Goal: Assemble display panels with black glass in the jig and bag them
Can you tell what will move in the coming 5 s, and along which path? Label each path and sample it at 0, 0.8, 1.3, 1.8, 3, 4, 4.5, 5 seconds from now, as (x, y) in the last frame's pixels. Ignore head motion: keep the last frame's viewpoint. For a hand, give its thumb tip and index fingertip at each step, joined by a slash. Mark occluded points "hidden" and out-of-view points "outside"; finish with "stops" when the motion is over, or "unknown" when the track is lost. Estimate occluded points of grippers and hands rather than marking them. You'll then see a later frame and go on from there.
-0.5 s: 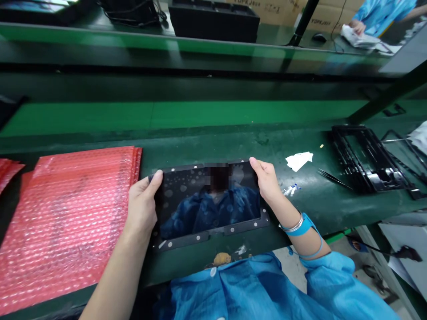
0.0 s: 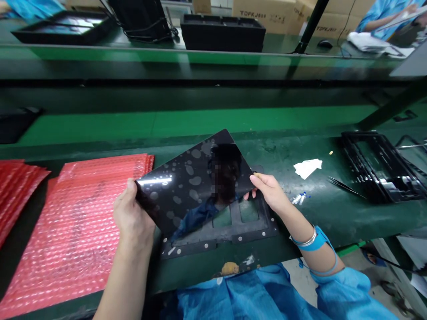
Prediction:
black glass display panel: (195, 185) (228, 159) (216, 149) (233, 117) (119, 121) stops
left hand: (136, 176)/(143, 188) (197, 195)/(192, 190) (165, 190)/(170, 182) (165, 195)/(177, 188) unknown
right hand: (248, 176)/(249, 191) (265, 163)/(265, 172) (244, 138)/(249, 150) (246, 114)/(250, 115) (276, 168)/(268, 168) (274, 167)/(265, 168) (264, 170)/(254, 173) (268, 172)/(259, 173)

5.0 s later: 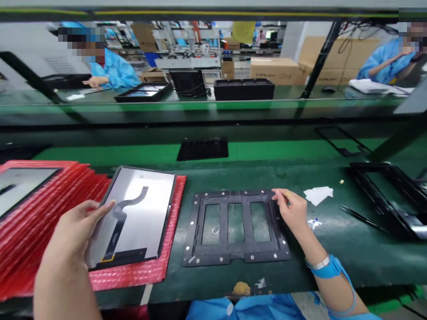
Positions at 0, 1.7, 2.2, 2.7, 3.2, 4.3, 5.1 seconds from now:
black glass display panel: hidden hidden hidden (164, 190) (163, 192) (267, 193) (222, 230)
thin black plastic frame: (340, 140) (340, 140) (297, 133) (234, 166) (220, 233) (213, 238) hidden
right hand: (278, 192)/(271, 193) (314, 164)/(318, 160) (304, 151)/(308, 142) (279, 188)/(267, 176) (272, 248)/(253, 238) (299, 190)/(303, 185) (262, 208)/(268, 203)

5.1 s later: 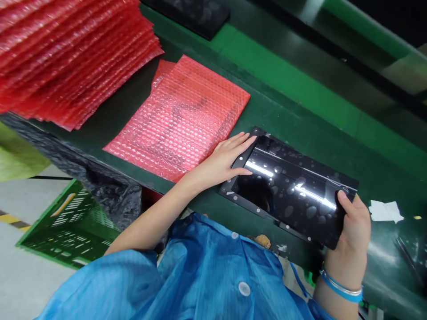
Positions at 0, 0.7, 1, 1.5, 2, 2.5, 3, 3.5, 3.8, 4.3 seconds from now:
black glass display panel: (297, 189) (298, 189) (297, 188) (285, 184) (274, 176) (282, 178) (289, 179) (299, 181) (301, 172) (295, 149)
left hand: (256, 176)/(257, 139) (248, 175)/(261, 156) (250, 176)/(261, 156) (260, 180)/(265, 158) (313, 242)/(314, 220) (308, 184)/(310, 167) (316, 173)/(313, 158) (287, 128)/(275, 128) (278, 116)/(266, 125) (249, 101)/(250, 116)
right hand: (336, 190)/(335, 185) (334, 187)/(335, 184) (335, 187)/(333, 184) (345, 182)/(350, 205) (319, 174)/(339, 184) (344, 172)/(346, 186) (351, 173)/(344, 174) (374, 176)/(348, 191) (378, 177)/(343, 185) (353, 184)/(334, 180)

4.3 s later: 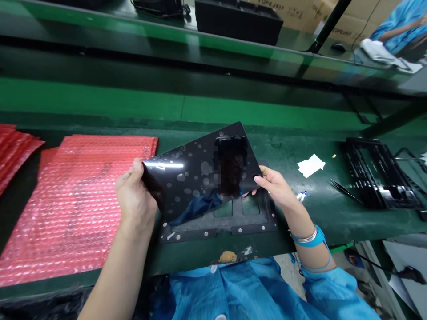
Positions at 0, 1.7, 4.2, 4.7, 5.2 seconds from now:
black glass display panel: (202, 172) hidden (154, 102) stops
thin black plastic frame: (364, 107) (364, 107) (364, 107) (305, 89) (246, 104)
left hand: (141, 155)/(149, 167) (144, 170)/(159, 163) unknown

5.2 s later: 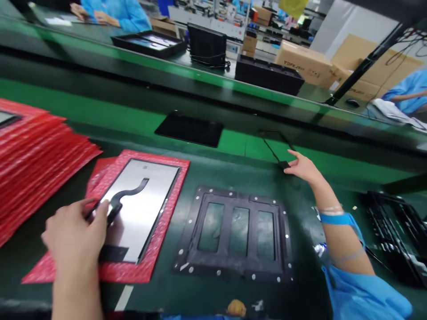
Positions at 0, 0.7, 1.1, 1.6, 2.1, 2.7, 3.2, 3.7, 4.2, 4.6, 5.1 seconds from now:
black glass display panel: (137, 207) (136, 210) (120, 212) (191, 252) (217, 237) (211, 225) (232, 257) (266, 225) (231, 251) stops
thin black plastic frame: (279, 149) (231, 244) (233, 248) (277, 241) (277, 241) (277, 241) (277, 241) (277, 241) hidden hidden hidden
left hand: (107, 200)/(100, 199) (104, 204)/(90, 200) (86, 217)/(72, 217) (161, 248)/(144, 230) (191, 241)/(176, 222) (189, 235)/(185, 205) (212, 239)/(213, 211) (189, 219)/(188, 189) (206, 248)/(203, 201) (207, 246)/(208, 206) (206, 244)/(213, 215)
right hand: (285, 172)/(287, 153) (280, 270)/(261, 247) (265, 252)/(254, 240) (238, 233)/(232, 223) (256, 230)/(252, 229) (328, 246)/(331, 253) (235, 280)/(223, 272) (306, 219)/(308, 212) (277, 224)/(282, 218) (276, 224)/(282, 217) (275, 222)/(281, 214)

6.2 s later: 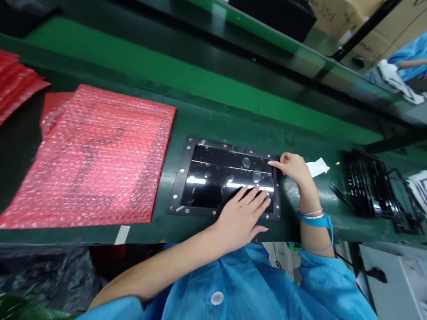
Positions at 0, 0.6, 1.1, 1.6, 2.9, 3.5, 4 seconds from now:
black glass display panel: (230, 180) (224, 179) (226, 177) (231, 179) (241, 137) (229, 82) (245, 81)
left hand: (264, 229)/(266, 202) (260, 200)/(263, 185) (252, 160)/(244, 149) (198, 136)/(196, 141) (218, 151)/(204, 151) (200, 76)/(196, 83) (214, 55)/(205, 52)
right hand: (266, 161)/(282, 167) (271, 155)/(282, 166) (278, 153)/(275, 161) (288, 152)/(279, 169) (281, 154)/(271, 162) (280, 157)/(277, 144) (277, 162)/(265, 150)

